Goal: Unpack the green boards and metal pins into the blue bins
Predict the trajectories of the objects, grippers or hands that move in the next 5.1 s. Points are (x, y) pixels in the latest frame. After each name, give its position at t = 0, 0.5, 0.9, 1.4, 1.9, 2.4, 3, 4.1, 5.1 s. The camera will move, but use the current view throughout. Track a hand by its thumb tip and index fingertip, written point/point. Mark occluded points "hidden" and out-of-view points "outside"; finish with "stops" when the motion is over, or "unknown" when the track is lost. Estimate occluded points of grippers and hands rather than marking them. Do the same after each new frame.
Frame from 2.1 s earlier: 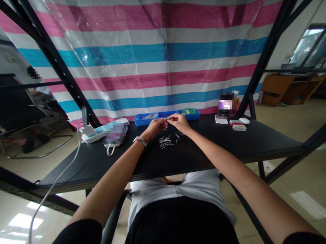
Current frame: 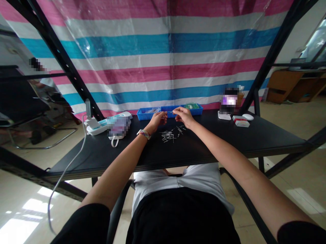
thin stick tool: (172, 112) (173, 112) (173, 112) (181, 105) (178, 108) (172, 114) stops
small metal pin: hidden hidden hidden hidden (171, 126) (170, 114) stops
left hand: (168, 112)/(166, 117) (169, 114)/(166, 116) (169, 115)/(167, 116) (173, 127)/(171, 127) (170, 129)/(171, 128) (169, 118)/(170, 116) (170, 112)/(167, 116) (167, 112)/(166, 117) (168, 115)/(166, 115)
right hand: (172, 111)/(174, 112) (173, 113)/(175, 112) (173, 114)/(175, 113) (181, 107)/(183, 106) (180, 110)/(177, 110) (173, 114)/(172, 116) stops

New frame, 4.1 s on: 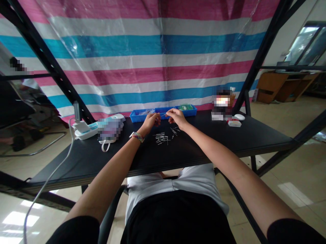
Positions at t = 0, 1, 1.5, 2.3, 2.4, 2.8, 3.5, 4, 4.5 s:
thin stick tool: (166, 113) (166, 114) (165, 113) (171, 111) (173, 110) (172, 109) (167, 114) (167, 115) (165, 114)
small metal pin: hidden hidden hidden hidden hidden (170, 129) (163, 117) (164, 117) (160, 114)
left hand: (161, 114)/(160, 119) (162, 117)/(160, 117) (164, 114)/(159, 118) (169, 128)/(170, 127) (170, 130)/(172, 128) (169, 130)/(170, 130) (163, 119)/(161, 119) (164, 119)/(162, 119) (161, 112)/(160, 119)
right hand: (166, 113)/(167, 114) (166, 114)/(167, 116) (166, 115)/(167, 115) (172, 112)/(174, 111) (174, 111)/(175, 110) (174, 111)/(174, 110) (165, 113)/(169, 119) (167, 113)/(169, 118) (166, 114)/(167, 115)

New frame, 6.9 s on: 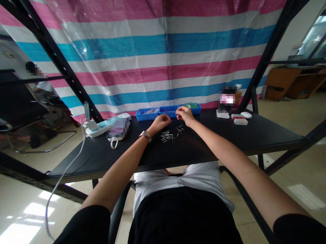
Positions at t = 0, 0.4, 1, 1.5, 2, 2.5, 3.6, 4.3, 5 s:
thin stick tool: (176, 111) (182, 104) (177, 108) (172, 114) (170, 113) (172, 112) (171, 113) (175, 111) (177, 108)
small metal pin: hidden hidden (173, 125) (168, 116) (165, 114) (168, 113) (166, 114) (169, 117) hidden
left hand: (172, 122)/(170, 121) (174, 129)/(178, 128) (172, 127)/(172, 126) (168, 117)/(167, 118) (167, 113)/(165, 118) (171, 113)/(167, 116) (167, 113)/(166, 118) (169, 117)/(168, 118) (178, 133)/(179, 130)
right hand: (175, 112)/(177, 112) (184, 106)/(184, 105) (180, 109)/(178, 110) (171, 113)/(174, 117) (169, 115)/(173, 115) (173, 112)/(174, 113) (171, 115)/(173, 114) (174, 113)/(176, 112) (180, 110)/(176, 110)

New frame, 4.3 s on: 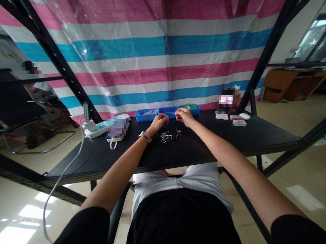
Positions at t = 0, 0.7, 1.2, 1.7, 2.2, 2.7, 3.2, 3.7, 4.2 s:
thin stick tool: (175, 112) (177, 109) (174, 112) (174, 112) (173, 112) (171, 114) stops
small metal pin: hidden (180, 131) (178, 130) (178, 130) (172, 120) (168, 114) (164, 113) (164, 113) (167, 113)
left hand: (168, 118)/(167, 119) (178, 133)/(178, 131) (176, 132)/(177, 131) (173, 132)/(177, 131) (172, 120)/(171, 120) (170, 115)/(167, 115) (165, 110)/(163, 115) (165, 112)/(162, 119) (168, 113)/(165, 117)

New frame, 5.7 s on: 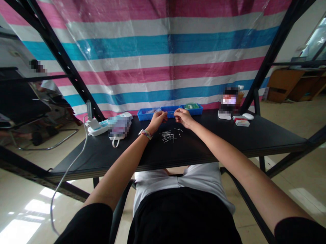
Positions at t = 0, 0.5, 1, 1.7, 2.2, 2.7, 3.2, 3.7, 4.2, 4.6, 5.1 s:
thin stick tool: (173, 113) (174, 112) (182, 103) (175, 112) (172, 114) (171, 114) (170, 114) (172, 113) stops
left hand: (169, 112)/(166, 117) (170, 114)/(168, 116) (175, 130)/(175, 127) (171, 117)/(169, 118) (170, 116)/(169, 117) (168, 111)/(164, 118) (169, 112)/(165, 119) (172, 113)/(167, 117) (169, 111)/(167, 117) (168, 113)/(167, 117) (169, 117)/(168, 118)
right hand: (173, 115)/(176, 113) (173, 114)/(177, 113) (184, 105)/(183, 105) (175, 111)/(177, 115) (173, 113)/(174, 117) (172, 114)/(172, 117) (170, 115)/(172, 116) (172, 113)/(174, 115) stops

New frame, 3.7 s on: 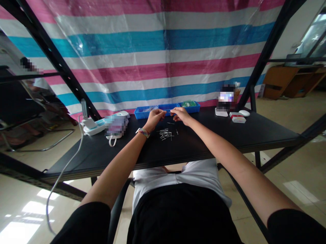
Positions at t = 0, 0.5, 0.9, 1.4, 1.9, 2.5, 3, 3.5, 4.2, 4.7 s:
thin stick tool: (169, 111) (169, 110) (168, 110) (170, 111) (174, 107) (169, 111) stops
left hand: (169, 111)/(164, 115) (165, 109)/(164, 115) (165, 111)/(164, 115) (166, 115)/(165, 116) (170, 127)/(171, 126) (167, 112)/(164, 112) (167, 112)/(164, 111) (164, 108)/(162, 114) (166, 113)/(163, 114) (164, 110)/(163, 114)
right hand: (169, 111)/(171, 113) (169, 110)/(171, 110) (169, 112)/(170, 111) (171, 111)/(172, 111) (178, 106)/(176, 106) (170, 111)/(169, 114) (169, 110)/(171, 113) stops

